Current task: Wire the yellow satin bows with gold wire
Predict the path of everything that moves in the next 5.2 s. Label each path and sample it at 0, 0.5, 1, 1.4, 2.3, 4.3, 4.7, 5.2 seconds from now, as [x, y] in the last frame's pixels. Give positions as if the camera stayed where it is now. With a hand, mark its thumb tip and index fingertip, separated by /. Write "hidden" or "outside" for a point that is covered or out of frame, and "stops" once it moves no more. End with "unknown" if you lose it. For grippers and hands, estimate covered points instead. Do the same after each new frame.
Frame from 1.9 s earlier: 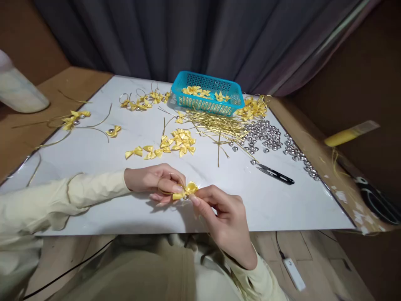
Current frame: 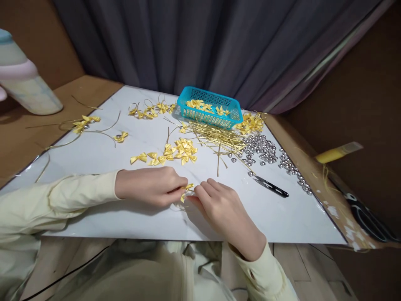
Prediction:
yellow satin bow with gold loop and silver bead: [187, 191] [181, 205] [184, 206] stops
left hand: [183, 192]/[171, 197] [182, 200]/[171, 205] [182, 203]/[173, 208] [178, 207]/[173, 212] [178, 204]/[171, 203] [188, 206]/[175, 209] stops
right hand: [189, 194]/[200, 203] [192, 199]/[203, 213] [195, 201]/[206, 214] [204, 197]/[213, 216] unknown

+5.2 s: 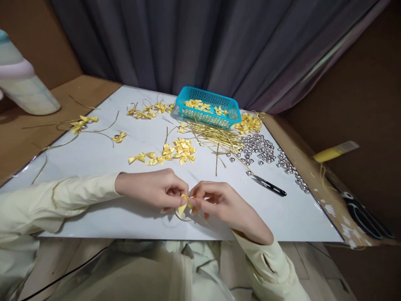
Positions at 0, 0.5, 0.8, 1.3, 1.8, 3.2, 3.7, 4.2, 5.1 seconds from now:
yellow satin bow with gold loop and silver bead: [184, 206] [185, 204] [185, 203] [191, 196] [191, 202] [192, 198] [190, 196] [194, 191] [198, 184]
needle with thin yellow thread: [190, 197] [191, 197] [191, 198] [198, 196] [197, 197] hidden hidden hidden [200, 194]
left hand: [185, 205]/[174, 210] [186, 205]/[176, 208] [187, 203]/[176, 208] [180, 208]/[179, 205] [191, 197]/[179, 207] [185, 196]/[175, 205] [181, 197]/[173, 202] [187, 191]/[182, 200] [196, 185]/[186, 199]
right hand: [190, 202]/[198, 213] [192, 203]/[198, 211] [195, 204]/[200, 212] [203, 199]/[206, 208] [202, 200]/[203, 210] unknown

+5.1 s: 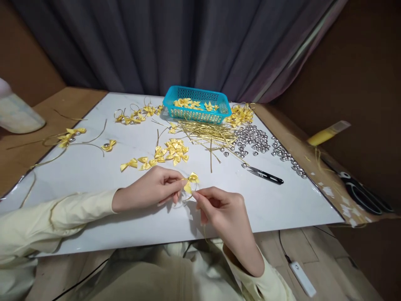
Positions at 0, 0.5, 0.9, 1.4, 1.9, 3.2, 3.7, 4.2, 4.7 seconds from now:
left hand: [189, 184]/[180, 200] [189, 184]/[181, 202] [192, 185]/[182, 202] [190, 184]/[183, 201] [189, 184]/[182, 202] [187, 179]/[181, 193] [186, 184]/[184, 196] stops

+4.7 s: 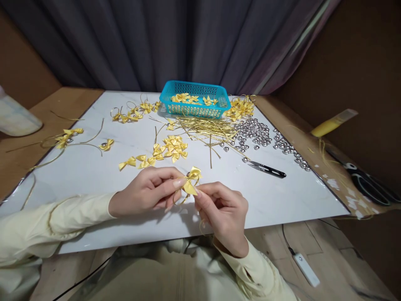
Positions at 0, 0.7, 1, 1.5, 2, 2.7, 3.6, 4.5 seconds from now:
right hand: [196, 191]/[193, 198] [196, 188]/[195, 197] [194, 187]/[195, 196] [195, 188]/[194, 195] [196, 189]/[194, 196] [196, 190]/[193, 197] [192, 196]/[192, 210] [194, 193]/[189, 206]

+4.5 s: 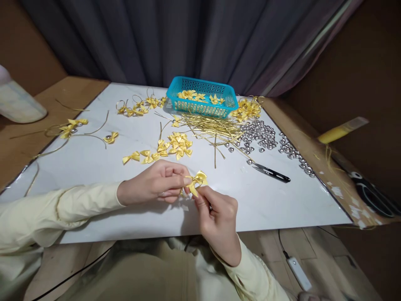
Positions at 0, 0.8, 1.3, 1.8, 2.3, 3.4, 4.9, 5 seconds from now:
yellow satin bow with gold loop and silver bead: [197, 183] [196, 177] [196, 180] [195, 180] [195, 182] [191, 174] [192, 194] [192, 193]
needle with thin yellow thread: hidden hidden hidden hidden hidden [234, 239] [197, 215] [197, 214]
left hand: [196, 181]/[186, 192] [192, 175]/[184, 186] [192, 173]/[181, 188] [188, 179]/[181, 189] [193, 177]/[182, 190] [184, 178]/[173, 186] [188, 188]/[181, 198] [189, 183]/[175, 195]
right hand: [200, 192]/[193, 205] [196, 190]/[193, 203] [197, 192]/[196, 208] [196, 191]/[191, 199] [197, 193]/[192, 199] [319, 248]/[278, 228] [188, 176]/[201, 191] [189, 175]/[202, 190]

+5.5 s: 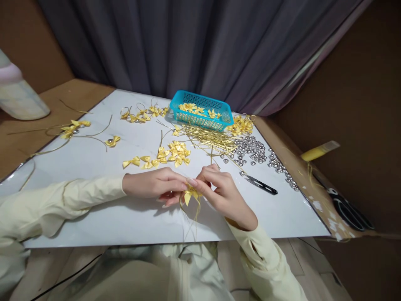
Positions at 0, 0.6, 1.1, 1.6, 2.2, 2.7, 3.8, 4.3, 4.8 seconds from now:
yellow satin bow with gold loop and silver bead: [191, 195] [192, 194] [192, 191] [190, 189] [190, 188] [190, 189] [189, 203] [188, 205] [190, 207]
left hand: [189, 187]/[177, 204] [192, 186]/[188, 200] [194, 188]/[188, 197] [191, 183]/[192, 190] [193, 186]/[187, 193] [190, 187]/[185, 193] [190, 201]/[181, 207] [188, 201]/[178, 206] [193, 202]/[179, 208]

